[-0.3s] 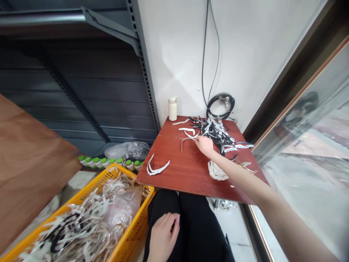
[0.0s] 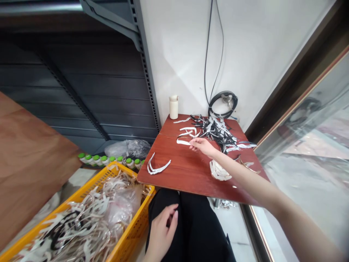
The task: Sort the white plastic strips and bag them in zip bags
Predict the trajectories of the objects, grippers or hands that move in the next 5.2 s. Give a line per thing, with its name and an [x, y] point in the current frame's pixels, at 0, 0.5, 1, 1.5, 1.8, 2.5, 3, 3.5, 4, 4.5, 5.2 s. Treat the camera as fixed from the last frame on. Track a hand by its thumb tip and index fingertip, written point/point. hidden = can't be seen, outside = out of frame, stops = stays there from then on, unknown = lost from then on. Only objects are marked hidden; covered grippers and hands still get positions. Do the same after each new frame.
curved white plastic strip: [184, 143] [163, 169] [161, 155] [166, 147] [165, 161] [158, 169] [162, 169] [159, 168] [164, 150] [163, 170] hidden
curved white plastic strip: [190, 129] [190, 129] [190, 129] [190, 129] [190, 129] [190, 129] [190, 129] [190, 129] [190, 129] [190, 129] [195, 120]
left hand: [175, 214]/[178, 207] [159, 161]/[160, 161] [160, 164]/[159, 160] [155, 175]/[151, 166] [156, 175]/[149, 164] [157, 176]/[156, 166] [159, 175]/[162, 164] [158, 173]/[159, 164] [160, 173]/[160, 164] [161, 173]/[160, 164] [169, 191]/[169, 179]
right hand: [189, 142]/[189, 146] [168, 164]/[169, 165] [159, 152]/[156, 160] [166, 145]/[165, 147] [165, 156]/[166, 158] [160, 165]/[159, 164] [164, 167]/[164, 165] [159, 171]/[164, 170] [167, 163]/[167, 161] [166, 160]/[166, 160] [197, 121]/[198, 122]

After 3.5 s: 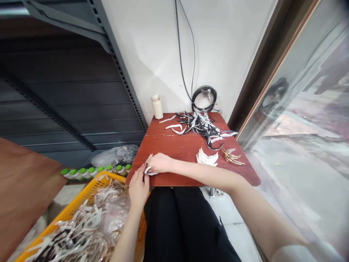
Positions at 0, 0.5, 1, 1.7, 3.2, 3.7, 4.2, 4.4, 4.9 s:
curved white plastic strip: [148, 169] [150, 151] [152, 170] hidden hidden hidden hidden hidden hidden
curved white plastic strip: [177, 126] [177, 126] [177, 126] [178, 117] [177, 179] [177, 179] [171, 180] [168, 179] [169, 173]
curved white plastic strip: [179, 133] [179, 133] [179, 133] [179, 133] [179, 132] [178, 125] [171, 175] [168, 177] hidden
left hand: [146, 174]/[147, 165] [148, 173]/[147, 164] [149, 174]/[147, 165] [159, 189]/[157, 177] [147, 170]/[148, 167] [154, 172]/[153, 164] [176, 180]/[169, 169] [172, 180]/[169, 171] [170, 176]/[167, 166]
right hand: [147, 171]/[152, 170] [154, 162]/[154, 161] [152, 160]/[153, 160] [180, 118]/[181, 119] [179, 140]/[177, 139] [178, 129]/[178, 131] [175, 175]/[175, 176] [175, 177]/[173, 174] [203, 169]/[202, 157]

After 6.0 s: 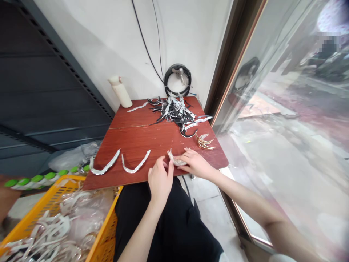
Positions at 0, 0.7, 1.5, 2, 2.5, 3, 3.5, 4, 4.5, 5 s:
bundle of white plastic strips: [178, 159] [172, 162] [170, 163] [166, 174] [166, 177] [177, 176] [184, 178] [180, 176] stops
left hand: [171, 162]/[165, 158] [170, 160]/[172, 161] [169, 159]/[171, 162] [163, 167]/[166, 167] [168, 174]/[169, 171] [177, 172]/[178, 169] [187, 175]/[185, 173] [182, 174]/[180, 172] [177, 172]/[176, 169] [176, 172]/[177, 168]
right hand: [179, 167]/[174, 159] [174, 172]/[174, 163] [178, 170]/[175, 168] [173, 182]/[170, 179] [172, 182]/[174, 181] [236, 167]/[239, 164] [197, 183]/[195, 179] [192, 179]/[190, 174] [192, 176]/[189, 175] [228, 179]/[228, 177]

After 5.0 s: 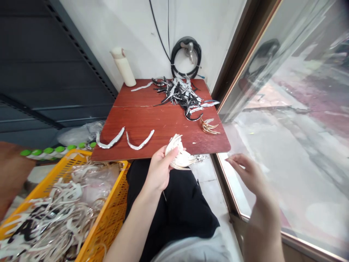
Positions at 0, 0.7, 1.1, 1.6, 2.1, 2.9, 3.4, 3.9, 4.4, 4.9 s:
bundle of white plastic strips: [180, 154] [177, 158] [175, 157] [176, 163] [171, 163] [174, 162] [175, 167] [176, 166] stops
left hand: [179, 147]/[180, 145] [178, 154]/[179, 154] [174, 154]/[175, 154] [177, 161]/[178, 159] [169, 156]/[172, 149] [171, 159]/[172, 153] [168, 158]/[168, 160] [174, 160]/[175, 159] [169, 157]/[169, 168] [170, 160]/[171, 166]
right hand: [229, 160]/[229, 159] [189, 157]/[188, 160] [181, 159]/[182, 162] [182, 156]/[182, 163] [176, 158]/[171, 165] [178, 153]/[174, 156] [199, 139]/[191, 146] [174, 171]/[174, 162] [185, 160]/[184, 155] [174, 167]/[174, 159]

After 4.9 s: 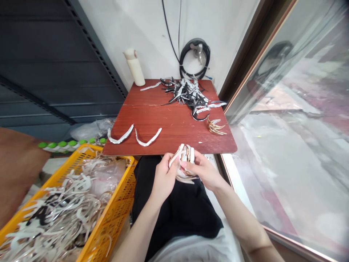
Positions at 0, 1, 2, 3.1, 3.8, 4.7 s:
bundle of white plastic strips: [185, 162] [184, 159] [182, 157] [188, 159] [182, 158] [190, 154]
left hand: [178, 157]/[178, 163] [174, 154]/[175, 162] [175, 157]/[176, 161] [175, 151]/[177, 155] [176, 152]/[180, 156] [180, 150]/[181, 157]
right hand: [183, 163]/[182, 156] [186, 162]/[191, 155] [182, 161]/[176, 158] [194, 150]/[191, 149] [177, 167]/[178, 171] [187, 157]/[190, 163]

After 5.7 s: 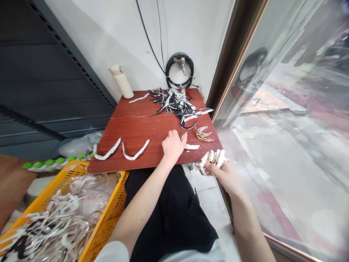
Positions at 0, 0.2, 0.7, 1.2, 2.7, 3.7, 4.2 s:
bundle of white plastic strips: [212, 161] [200, 161] [171, 178] [161, 189] [142, 200] [141, 209] [143, 224]
left hand: [186, 135]/[178, 137] [188, 153]/[186, 161] [161, 179]/[163, 188] [155, 179]/[154, 181] [146, 193]/[149, 195] [146, 193]/[152, 187] [153, 203]/[160, 201]
right hand: [205, 163]/[205, 165] [194, 165]/[194, 168] [165, 171]/[166, 178] [157, 177]/[156, 182] [149, 195]/[143, 192] [151, 201]/[146, 201] [147, 195]/[151, 197]

